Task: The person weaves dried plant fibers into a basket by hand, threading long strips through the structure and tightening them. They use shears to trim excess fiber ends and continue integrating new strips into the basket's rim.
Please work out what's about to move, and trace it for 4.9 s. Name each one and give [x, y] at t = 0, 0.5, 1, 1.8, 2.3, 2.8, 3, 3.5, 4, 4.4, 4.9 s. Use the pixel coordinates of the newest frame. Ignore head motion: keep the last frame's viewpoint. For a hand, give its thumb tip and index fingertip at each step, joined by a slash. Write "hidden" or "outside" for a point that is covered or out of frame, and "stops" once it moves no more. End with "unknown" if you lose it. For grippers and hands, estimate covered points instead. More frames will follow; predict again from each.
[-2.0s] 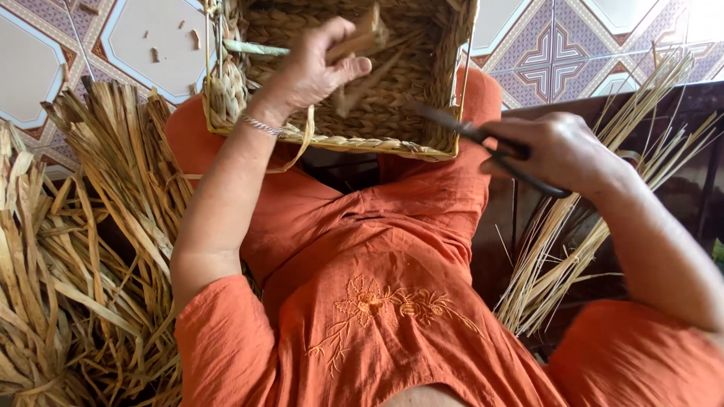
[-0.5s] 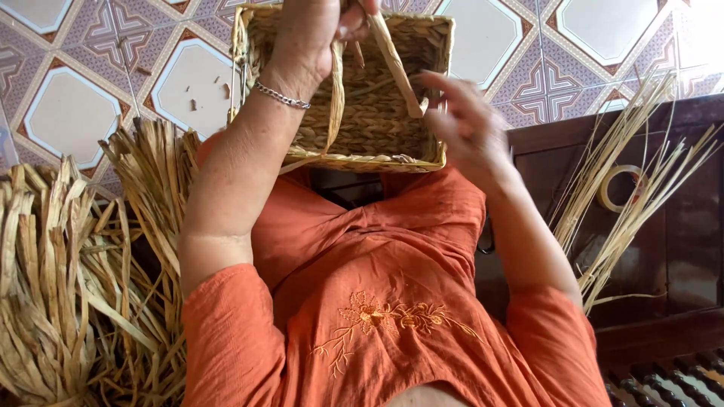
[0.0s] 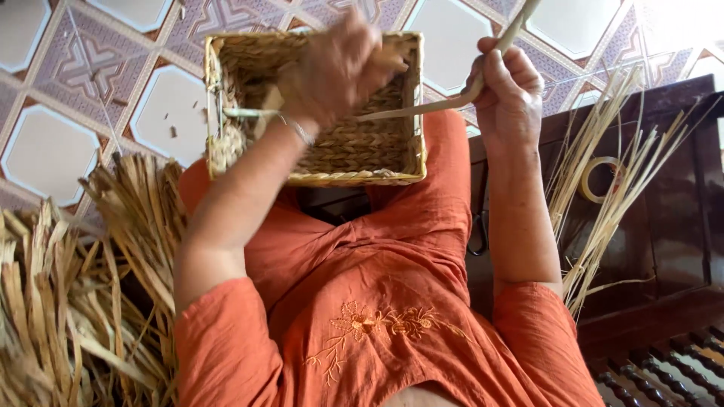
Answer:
wide dried fiber strip: [464, 99] [445, 76] [414, 84] [390, 66] [372, 98] [366, 93] [364, 95] [389, 107] [402, 109] [394, 123] [320, 104]
thin tapering fiber strip: [269, 111] [215, 155] stops
left hand: [393, 68]/[369, 53] [413, 88]/[421, 67] [347, 131]/[353, 138] [381, 77]/[383, 57] [370, 78]/[366, 70] [316, 49]/[327, 49] [331, 56]/[346, 52] [394, 89]/[400, 94] [388, 124]/[403, 124] [349, 165]/[362, 164] [301, 138]/[306, 106]
right hand: [483, 59]/[477, 54] [424, 93]/[424, 89] [497, 31]/[492, 36] [394, 77]/[409, 38] [379, 74]/[401, 73] [401, 61]/[423, 57] [402, 55]/[416, 35] [411, 34]/[397, 51] outside outside [536, 26]/[536, 40]

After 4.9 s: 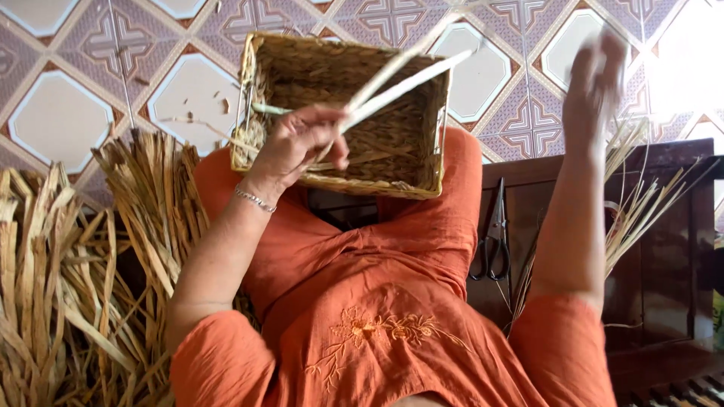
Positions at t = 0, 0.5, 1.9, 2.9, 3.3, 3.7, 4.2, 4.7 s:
black shears: [496, 235] [496, 232] [455, 162] [511, 221] [509, 224] [585, 238] stops
wide dried fiber strip: [360, 111] [357, 54] [386, 75] [365, 102] [368, 96] [379, 95] [358, 130] [426, 91]
left hand: [335, 140]/[345, 110] [347, 78]/[354, 73] [377, 82]/[371, 58] [331, 34]/[327, 33] [334, 41]/[320, 34] [339, 50]/[326, 48] [327, 84]/[312, 73] [406, 91]/[404, 89]
right hand: [574, 65]/[570, 79] [487, 236]/[507, 225] [454, 174]/[449, 133] [499, 234]/[525, 224] [496, 241]/[516, 232] [473, 156]/[485, 149] [457, 75]/[455, 67] [463, 85]/[470, 87]

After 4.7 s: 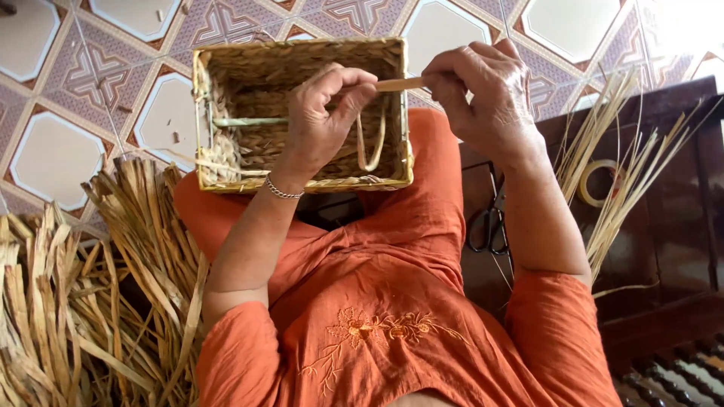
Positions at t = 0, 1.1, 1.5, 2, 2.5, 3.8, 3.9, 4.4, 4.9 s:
rectangular woven basket: [303, 115] [299, 113] [338, 134] [363, 125] [365, 123] [363, 125] [363, 126] [369, 124] [369, 125]
wide dried fiber strip: [390, 87] [433, 97] [419, 116] [431, 126] [433, 127] [429, 131] [443, 134] [470, 156] [428, 169]
left hand: [370, 90]/[370, 87] [406, 95]/[403, 78] [379, 132]/[388, 122] [415, 131]/[419, 128] [420, 127]/[426, 131] [403, 121]/[415, 126] [410, 126]/[426, 137] [435, 139]/[430, 140] [440, 160]/[431, 149]
right hand: [426, 76]/[435, 76] [445, 105]/[447, 107] [432, 123]/[431, 119] [441, 130]/[443, 139] [443, 123]/[453, 134] [445, 133]/[456, 132] [453, 137]/[465, 136] [474, 159]/[484, 163] [424, 194]/[428, 195]

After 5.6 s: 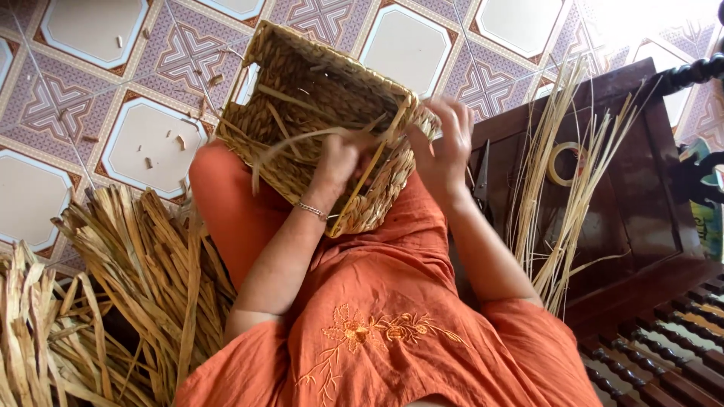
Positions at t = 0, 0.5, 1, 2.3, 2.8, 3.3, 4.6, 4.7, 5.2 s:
rectangular woven basket: [325, 127] [326, 120] [325, 112] [329, 104] [332, 100] [333, 101] [333, 110] [341, 112] [341, 107]
wide dried fiber strip: [311, 136] [346, 119] [388, 148] [359, 133] [375, 153] [289, 126] [392, 127] [390, 141] [301, 134]
left hand: [360, 136]/[371, 136] [354, 164]/[353, 164] [374, 146]/[377, 131] [353, 131]/[349, 134] [368, 146]/[366, 138] [343, 125]/[351, 128] [372, 137]/[370, 115] [377, 143]/[379, 126] [359, 129]/[368, 142]
right hand: [400, 133]/[411, 111] [378, 160]/[380, 165] [394, 161]/[401, 176] [368, 131]/[369, 140] [370, 179]/[383, 185] [370, 154]/[365, 157] [393, 147]/[400, 160] [380, 158]/[389, 171] [397, 131]/[389, 131]

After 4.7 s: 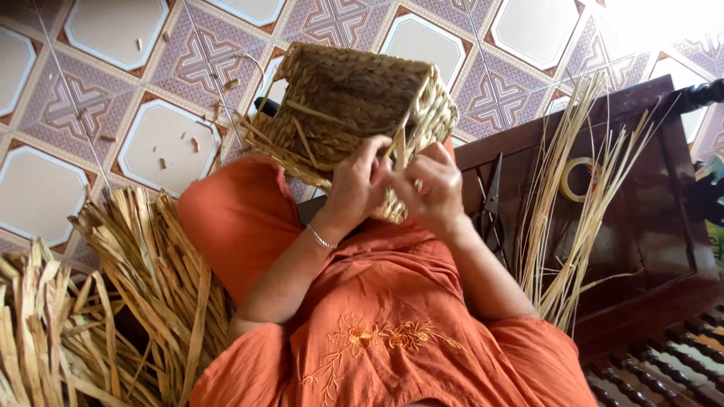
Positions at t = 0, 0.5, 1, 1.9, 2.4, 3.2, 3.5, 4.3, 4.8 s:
rectangular woven basket: [353, 122] [353, 116] [355, 113] [353, 111] stops
wide dried fiber strip: [400, 153] [312, 142] [395, 149] [318, 153] [382, 139] [363, 209] [326, 126] [380, 162] [340, 198]
left hand: [387, 153]/[389, 137] [370, 139]/[378, 151] [377, 156]/[364, 130] [367, 144]/[374, 147] [373, 162]/[366, 137] [366, 150]/[369, 146] [365, 152]/[348, 127] [379, 179]/[372, 155] [363, 154]/[363, 157]
right hand: [389, 169]/[398, 182] [407, 142]/[399, 142] [400, 166]/[412, 172] [390, 153]/[386, 148] [391, 172]/[406, 169] [380, 193]/[388, 201] [381, 158]/[369, 146] [386, 178]/[404, 179] [364, 211]/[378, 224]

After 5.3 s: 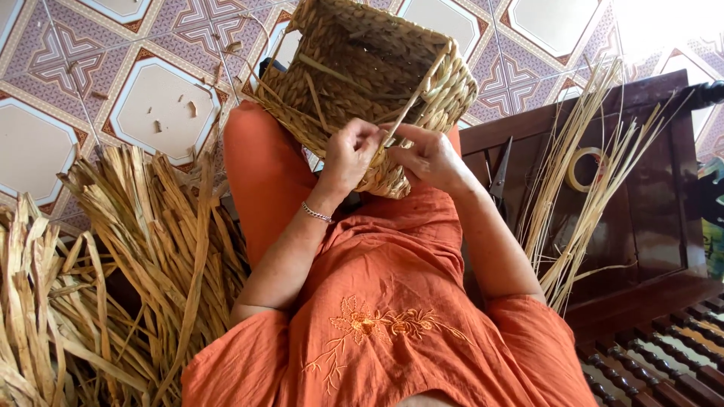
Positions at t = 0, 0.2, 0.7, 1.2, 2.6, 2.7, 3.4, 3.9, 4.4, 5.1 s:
rectangular woven basket: [364, 90] [363, 87] [363, 86] [364, 84] [375, 105] [381, 93] [374, 99] [375, 99] [379, 98] [373, 98]
wide dried fiber strip: [379, 133] [383, 138] [388, 152] [343, 181] [369, 128] [376, 121] [391, 144] [393, 148] [424, 185] [417, 192]
left hand: [382, 137]/[375, 140] [371, 134]/[375, 148] [381, 154]/[371, 155] [375, 138]/[376, 137] [349, 119]/[349, 94] [342, 109]/[344, 96] [400, 157]/[401, 148] [401, 161]/[406, 151] [410, 185]/[412, 133] [393, 168]/[390, 148]
right hand: [394, 151]/[390, 127] [394, 147]/[393, 143] [393, 164]/[404, 180] [377, 170]/[385, 184] [412, 166]/[425, 157] [412, 164]/[425, 154] [411, 165]/[427, 157] [413, 170]/[417, 164] [451, 200]/[458, 198] [416, 183]/[415, 197]

